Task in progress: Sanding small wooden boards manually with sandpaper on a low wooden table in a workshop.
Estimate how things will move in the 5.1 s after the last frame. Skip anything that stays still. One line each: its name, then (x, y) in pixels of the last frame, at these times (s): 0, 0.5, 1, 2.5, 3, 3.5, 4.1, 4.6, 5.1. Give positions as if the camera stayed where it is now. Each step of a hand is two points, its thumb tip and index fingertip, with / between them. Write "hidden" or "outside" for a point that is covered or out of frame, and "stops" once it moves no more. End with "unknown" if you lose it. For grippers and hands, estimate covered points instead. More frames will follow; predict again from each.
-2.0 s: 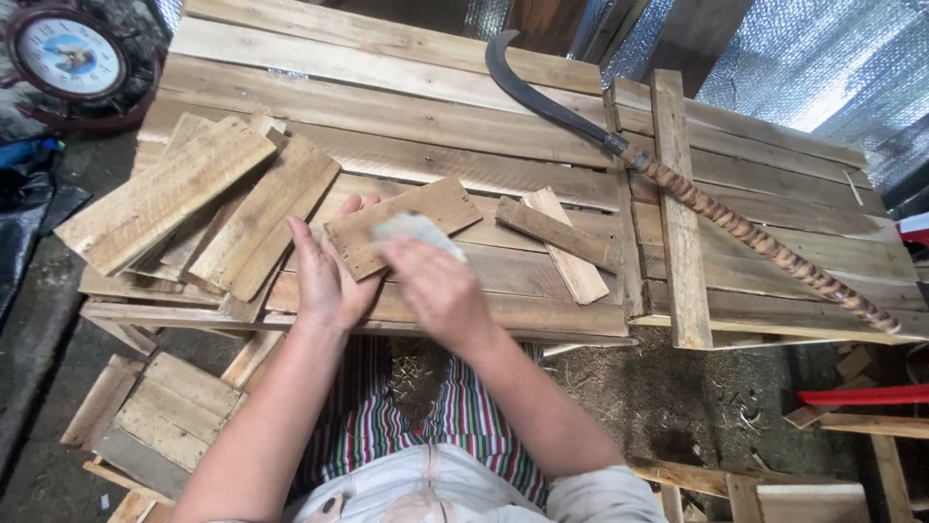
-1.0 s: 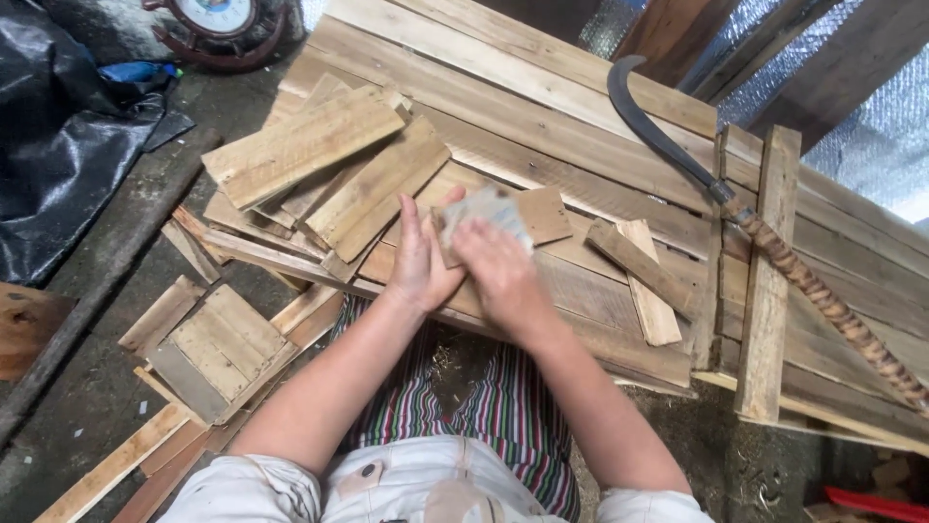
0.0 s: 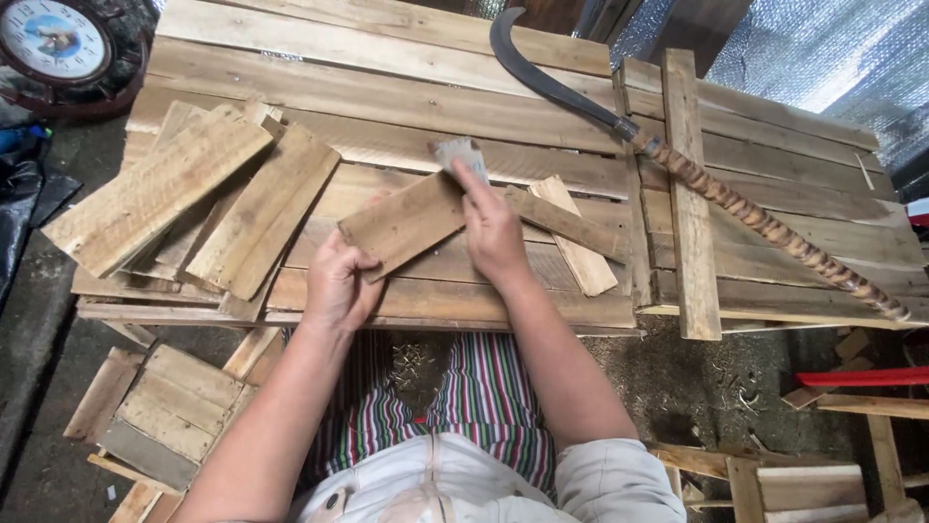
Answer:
piece of sandpaper: (462, 160) (489, 168) (499, 181) (484, 239) (471, 215) (485, 234) (505, 237) (518, 231) (588, 229)
wide brown wooden board: (406, 224) (419, 221) (424, 218) (415, 257) (405, 263) (429, 260) (213, 189) (259, 187) (236, 201)
left hand: (379, 263)/(367, 209) (377, 240)/(374, 222) (344, 223)/(351, 219) (349, 242)/(333, 205) (257, 231)/(335, 187) (377, 256)/(364, 197) (129, 222)/(105, 179) (201, 207)/(216, 187) (518, 231)/(539, 174)
right hand: (472, 200)/(455, 166) (488, 214)/(479, 180) (501, 228)/(490, 192) (479, 272)/(463, 244) (453, 244)/(437, 218) (488, 269)/(470, 243) (516, 279)/(510, 251) (533, 277)/(532, 251) (587, 294)/(590, 262)

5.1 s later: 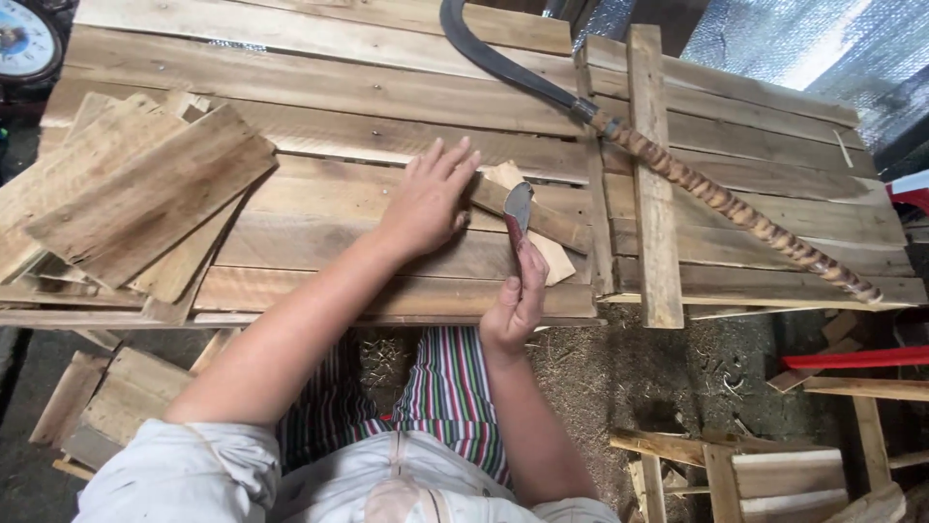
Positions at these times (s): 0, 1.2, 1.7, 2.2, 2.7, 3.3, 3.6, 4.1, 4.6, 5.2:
piece of sandpaper: (518, 215) (316, 228) (360, 207) (449, 190) (443, 190) (384, 228) (428, 197) (464, 203) (472, 221) (573, 223)
narrow dark wooden slat: (533, 215) (383, 220) (423, 206) (412, 216) (407, 226) (400, 229) (390, 226) (404, 239) (199, 196) (208, 217)
small pale wooden slat: (534, 235) (534, 235) (534, 235) (534, 235) (534, 235) (534, 235) (534, 235) (534, 235) (534, 235) (528, 213)
left hand: (460, 219)/(478, 158) (242, 203)/(301, 174) (326, 220)/(331, 192) (360, 234)/(343, 200) (352, 240)/(336, 222) (329, 246)/(319, 181) (331, 246)/(302, 178) (333, 265)/(331, 195) (114, 252)/(70, 197) (459, 221)/(476, 181)
right hand: (518, 283)/(521, 250) (281, 274)/(257, 245) (346, 251)/(326, 219) (438, 224)/(426, 195) (430, 233)/(414, 205) (354, 273)/(334, 242) (437, 231)/(434, 205) (454, 235)/(441, 213) (468, 250)/(457, 226) (536, 289)/(552, 250)

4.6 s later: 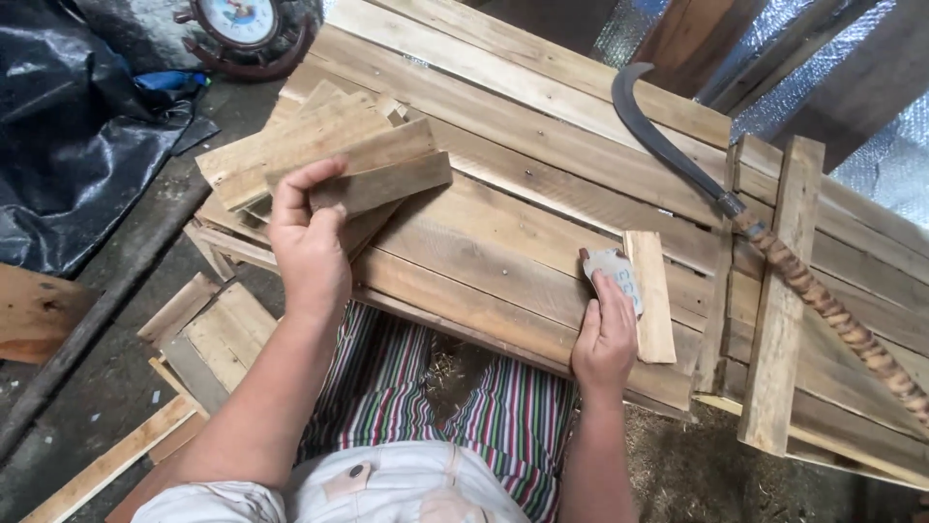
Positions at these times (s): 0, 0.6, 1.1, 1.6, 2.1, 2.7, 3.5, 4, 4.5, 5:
piece of sandpaper: (611, 279) (726, 315) (707, 309) (657, 301) (597, 285) (641, 273) (585, 274) (588, 285) (568, 255) (566, 269)
narrow dark wooden slat: (380, 185) (380, 204) stops
small pale wooden slat: (650, 296) (675, 292) (680, 323) (569, 288) (585, 300) (576, 283) (586, 287) (533, 279) (550, 292) (549, 274)
left hand: (339, 216)/(331, 166) (597, 275)/(627, 244) (636, 276)/(650, 262) (550, 284)/(541, 224) (562, 320)/(558, 256) (550, 300)/(559, 238) (550, 270)/(557, 261) (563, 312)/(562, 238) (534, 308)/(547, 279) (547, 294)/(551, 236)
right hand: (597, 304)/(595, 279) (666, 365)/(697, 334) (661, 350)/(684, 324) (654, 343)/(674, 313) (576, 328)/(567, 301) (628, 303)/(629, 274) (551, 315)/(543, 287) (560, 320)/(551, 288) (543, 303)/(527, 274) (539, 310)/(528, 282)

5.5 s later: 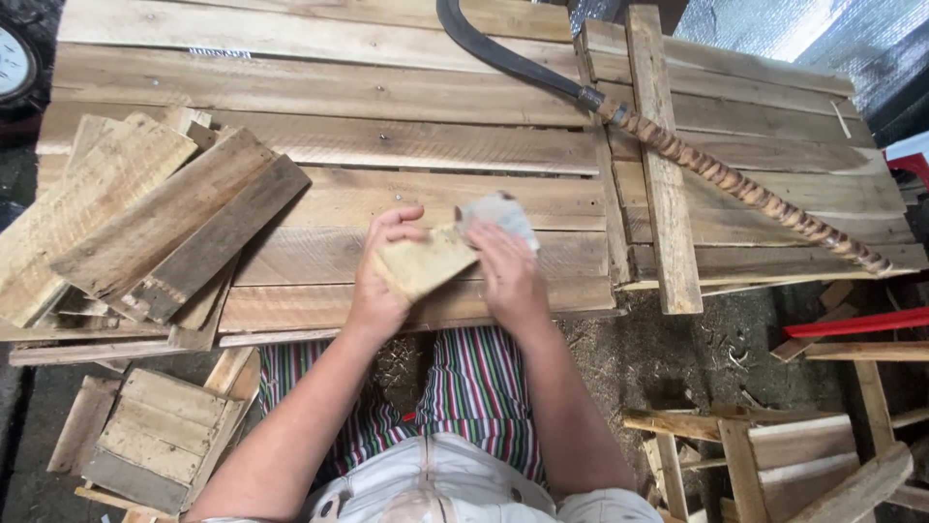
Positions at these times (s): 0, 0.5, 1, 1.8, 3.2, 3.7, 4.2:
piece of sandpaper: (498, 222) (530, 219) (556, 213) (535, 236) (498, 258) stops
small pale wooden slat: (431, 260) (281, 253) (268, 270) (310, 274) stops
left hand: (444, 275)/(424, 237) (297, 264)/(257, 264) (253, 283)/(251, 289) (308, 276)/(303, 282) unknown
right hand: (477, 255)/(463, 234) (545, 260)/(541, 227) (560, 254)/(571, 227) (522, 257)/(501, 247) (490, 296)/(483, 277) stops

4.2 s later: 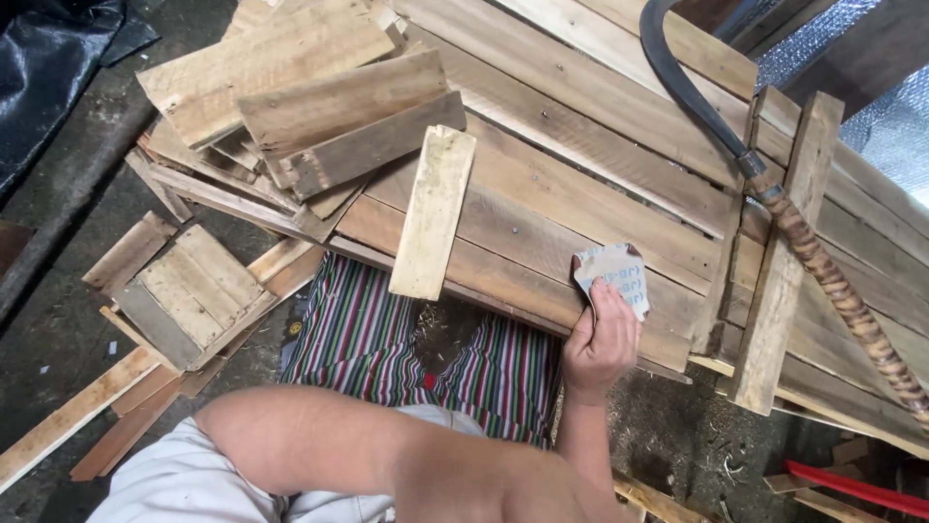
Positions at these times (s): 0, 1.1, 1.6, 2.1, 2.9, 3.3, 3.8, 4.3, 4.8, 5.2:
piece of sandpaper: (611, 280) (609, 286) (604, 287) (593, 289) (442, 274) (578, 250) (498, 320) (557, 280) (601, 279) (602, 256)
small pale wooden slat: (433, 212) (433, 212) (433, 212) (433, 212) (467, 230) (468, 294) (514, 285) (501, 312) (500, 295) (508, 296)
right hand: (591, 310)/(590, 292) (593, 311)/(595, 292) (589, 312)/(590, 292) (580, 315)/(581, 295) (433, 336)/(414, 319) (542, 290)/(520, 271) (501, 363)/(471, 345) (561, 326)/(530, 308) (585, 305)/(562, 298) (575, 302)/(567, 283)

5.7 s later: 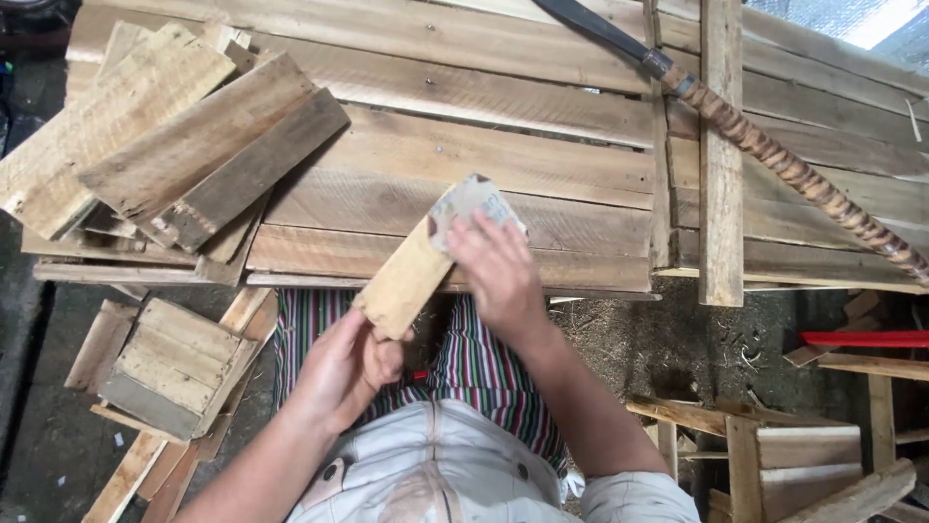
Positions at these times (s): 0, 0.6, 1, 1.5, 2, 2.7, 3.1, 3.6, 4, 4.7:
piece of sandpaper: (476, 215) (458, 243) (560, 202) (565, 198) (487, 215) (439, 268) (441, 251) (439, 257) (463, 227) (584, 201)
narrow dark wooden slat: (255, 169) (255, 169) (255, 169) (365, 195) (445, 261) (466, 236) (443, 251) (441, 244) (440, 239) (441, 193)
small pale wooden slat: (414, 272) (416, 281) (399, 186) stops
left hand: (360, 306)/(397, 301) (396, 336)/(402, 305) (294, 237)/(258, 190) (324, 270)/(284, 227) (409, 315)/(399, 266) (407, 310)/(400, 293) (416, 331)/(407, 282) (398, 324)/(388, 271) (395, 307)/(391, 287) (414, 239)/(398, 189)
right hand: (473, 263)/(451, 239) (459, 283)/(434, 270) (547, 232)/(537, 207) (566, 235)/(559, 205) (487, 254)/(472, 236) (444, 311)/(415, 293) (441, 298)/(414, 277) (449, 294)/(425, 276) (463, 273)/(440, 251) (587, 240)/(586, 207)

